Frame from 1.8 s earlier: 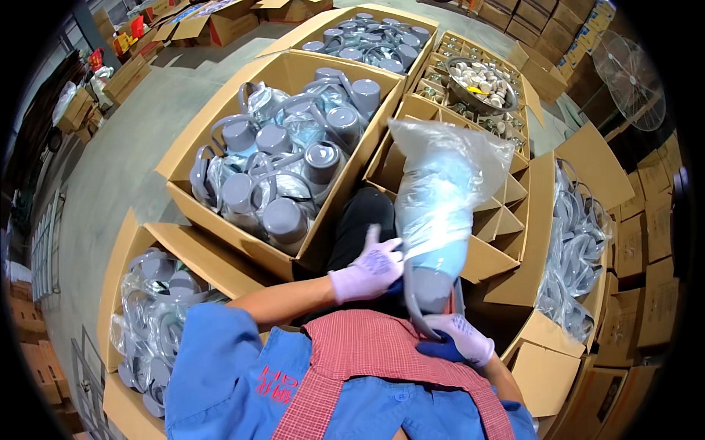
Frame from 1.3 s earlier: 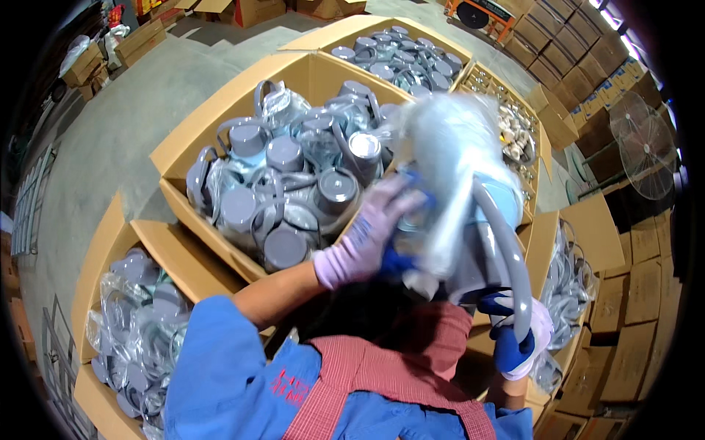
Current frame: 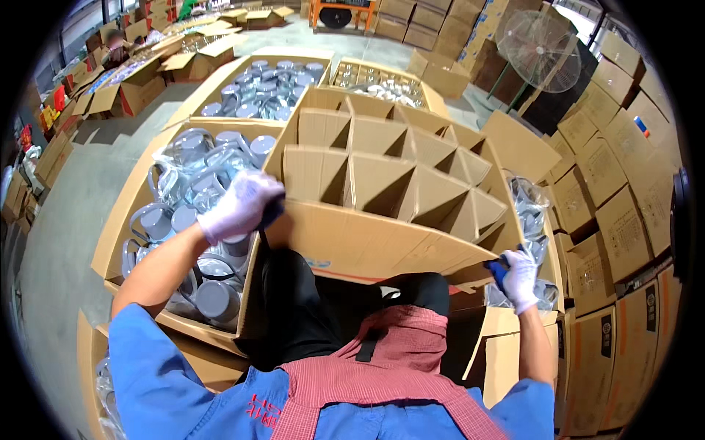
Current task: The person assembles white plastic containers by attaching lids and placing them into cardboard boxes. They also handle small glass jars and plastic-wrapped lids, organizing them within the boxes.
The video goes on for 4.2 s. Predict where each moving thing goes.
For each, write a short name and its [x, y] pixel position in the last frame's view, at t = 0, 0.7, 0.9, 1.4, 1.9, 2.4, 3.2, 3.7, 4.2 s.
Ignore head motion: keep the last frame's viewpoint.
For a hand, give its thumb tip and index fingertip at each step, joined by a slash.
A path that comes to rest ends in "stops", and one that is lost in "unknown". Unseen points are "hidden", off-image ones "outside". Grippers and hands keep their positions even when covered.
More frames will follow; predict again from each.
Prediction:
red-printed cardboard box: [386, 198] [579, 303] [578, 288] [603, 328] [603, 300] [587, 310] [495, 247] [470, 232] [530, 321]
flat cardboard sheet: hidden hidden hidden hidden [560, 298] [531, 362] [154, 159] [216, 120] [386, 200]
left hand: [271, 201]/[278, 195] [487, 236]/[502, 218] [506, 241]/[499, 212] [569, 215]/[579, 188] [575, 257]/[580, 228] [505, 338]/[541, 302] [60, 235]/[72, 214] [103, 210]/[108, 186] [138, 177]/[154, 161]

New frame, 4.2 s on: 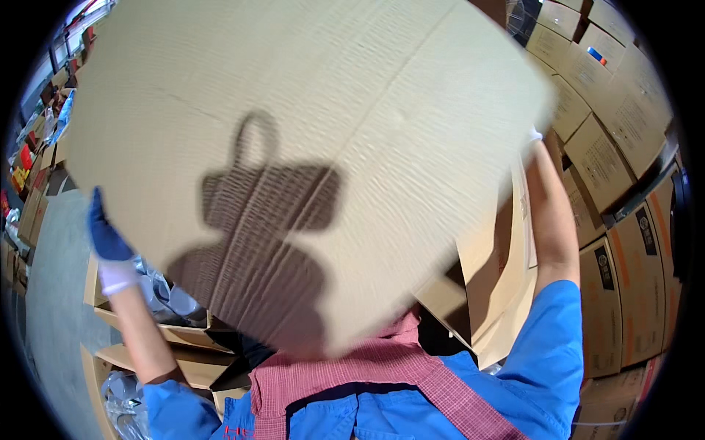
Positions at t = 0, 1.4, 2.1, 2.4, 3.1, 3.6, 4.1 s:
red-printed cardboard box: [490, 253] [406, 168] [416, 160] [432, 179] [520, 312] [487, 357] [517, 318]
left hand: [90, 201]/[100, 184] [302, 175]/[311, 171] [309, 194]/[299, 189] [303, 169]/[313, 169] [427, 344]/[437, 337] [274, 224]/[288, 227] [335, 322]/[332, 325]
right hand: [489, 80]/[475, 78] [447, 164]/[446, 151] [451, 137]/[461, 129] [513, 232]/[518, 241] [597, 384]/[605, 381] [557, 401]/[566, 404] [432, 240]/[450, 220]

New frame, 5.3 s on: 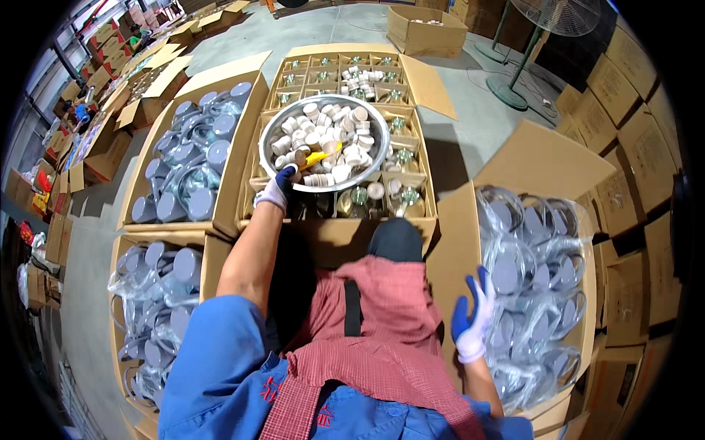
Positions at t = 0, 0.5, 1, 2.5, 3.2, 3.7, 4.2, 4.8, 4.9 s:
metal bowl of stoppers: [324, 143] [342, 71] [337, 79] stops
white cork stopper: hidden [344, 149] [345, 147] [328, 125] stops
white cork stopper: hidden [381, 132] [383, 133] [413, 128] stops
white cork stopper: hidden [378, 177] [378, 177] [378, 177] [378, 177] [378, 177] [380, 170] [372, 157] [372, 157]
white cork stopper: hidden hidden hidden [404, 162] [405, 163] [405, 164] [406, 139] [412, 149] [413, 151]
left hand: [300, 165]/[311, 165] [344, 100]/[353, 107] [339, 161]/[346, 138] [388, 132]/[384, 116] [385, 150]/[388, 140] [350, 151]/[345, 143] [367, 180]/[383, 168] [306, 157]/[309, 146] [356, 185]/[364, 174]
right hand: [466, 302]/[478, 282] [410, 164]/[411, 151] [384, 136]/[393, 129] [413, 166]/[425, 163] [402, 166]/[402, 154] [402, 167]/[404, 155] [401, 142]/[408, 124] [385, 165]/[389, 156] [390, 172]/[396, 167]

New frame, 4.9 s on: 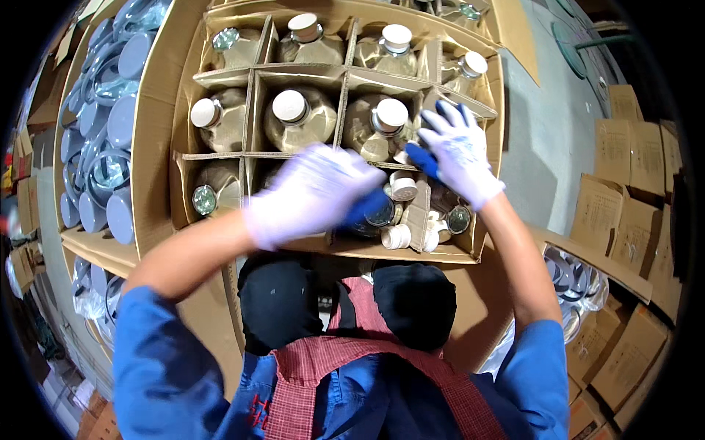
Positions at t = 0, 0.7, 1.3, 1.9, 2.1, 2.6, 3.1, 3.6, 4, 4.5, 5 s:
white cork stopper: [467, 119] [470, 138] stops
white cork stopper: [403, 186] [384, 214] stops
white cork stopper: hidden [437, 189] [441, 153] [200, 205] stops
white cork stopper: hidden hidden hidden [444, 155] [390, 175] [274, 203] [277, 205] stops
white cork stopper: hidden [486, 191] [473, 207] [460, 221] stops
white cork stopper: [395, 236] [395, 236] [395, 236] [395, 236] [395, 236] [395, 236] [395, 236] [294, 117] [223, 44] stops
left hand: [350, 179]/[368, 156] [392, 204]/[400, 177] [441, 195]/[441, 187] [191, 192]/[189, 183] [194, 171]/[191, 158] [203, 161]/[202, 152] [301, 187]/[314, 167] [402, 233]/[414, 226] [239, 40]/[221, 29] [222, 32]/[214, 12] [153, 224]/[154, 218]
right hand: [417, 144]/[428, 131] [479, 193]/[489, 176] [456, 205]/[464, 181] [446, 149]/[445, 139] [413, 173]/[403, 151] [270, 217]/[282, 178] [431, 207]/[431, 187] [429, 244]/[431, 222] [396, 7]/outside [437, 347]/[469, 314] [517, 378]/[517, 381]

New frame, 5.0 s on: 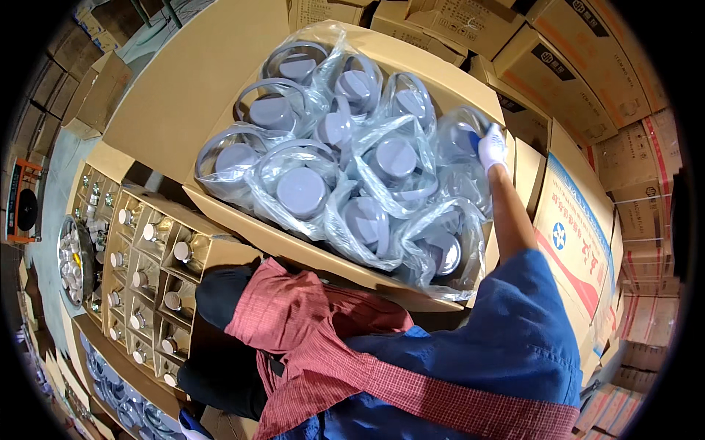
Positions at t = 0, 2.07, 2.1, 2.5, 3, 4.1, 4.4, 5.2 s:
white thermos shell with handle: [463, 148] [207, 351] [209, 356] [220, 364] [200, 367] [191, 362] stops
gray thermos base cap: hidden [130, 356] [135, 365] [123, 355] [109, 351] [139, 294] stops
silvered glass flask liner: [174, 374] [174, 374] [174, 374] [174, 374] [174, 374] [133, 399] [77, 412] [137, 368]
left hand: [185, 408]/[186, 407] [118, 373]/[115, 358] [122, 384]/[115, 371] [128, 412]/[95, 391] [112, 397]/[81, 367] [122, 384]/[103, 383] unknown
right hand: [474, 130]/[484, 128] [106, 322]/[111, 330] [108, 333]/[113, 343] [85, 277]/[98, 266] [79, 288]/[90, 296] [126, 265]/[122, 258] [63, 307]/[64, 311] [132, 294]/[120, 281]

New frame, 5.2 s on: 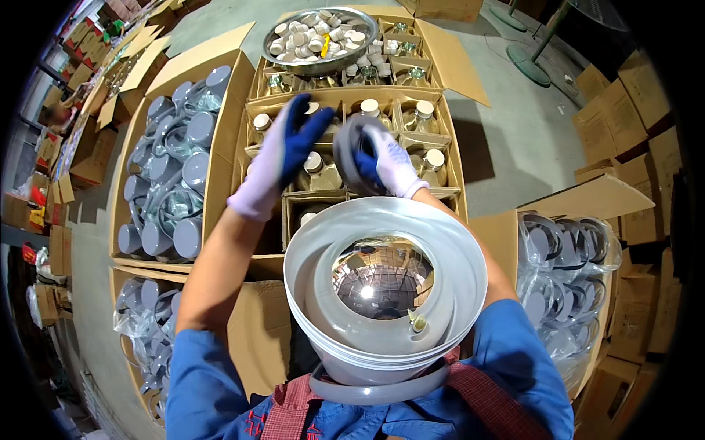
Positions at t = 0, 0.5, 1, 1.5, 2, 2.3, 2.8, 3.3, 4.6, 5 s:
white thermos shell with handle: [383, 313] [383, 313] [361, 364] [362, 316] [369, 316] [363, 317] [351, 318] [351, 307] [369, 316] [369, 316]
gray thermos base cap: [359, 154] [313, 146] [383, 273] [362, 260] [363, 258] [356, 263] [345, 261] [363, 218] [386, 255] [386, 255]
clear plastic bag: hidden hidden hidden hidden hidden hidden hidden [580, 410] [599, 375] [474, 174]
left hand: [332, 125]/[323, 100] [311, 234]/[325, 141] [393, 348]/[381, 266] [255, 265]/[278, 186] [267, 247]/[273, 182] [264, 242]/[291, 204] [277, 268]/[308, 236] [297, 235]/[317, 173] [536, 175]/[534, 156] [242, 127]/[257, 125]
right hand: [356, 152]/[359, 127] [512, 138]/[452, 122] [424, 343]/[452, 215] [495, 293]/[488, 204] [546, 260]/[458, 199] [540, 241]/[462, 190] [494, 243]/[419, 199] [464, 171]/[399, 169] [580, 215]/[581, 191] [445, 177]/[450, 156]

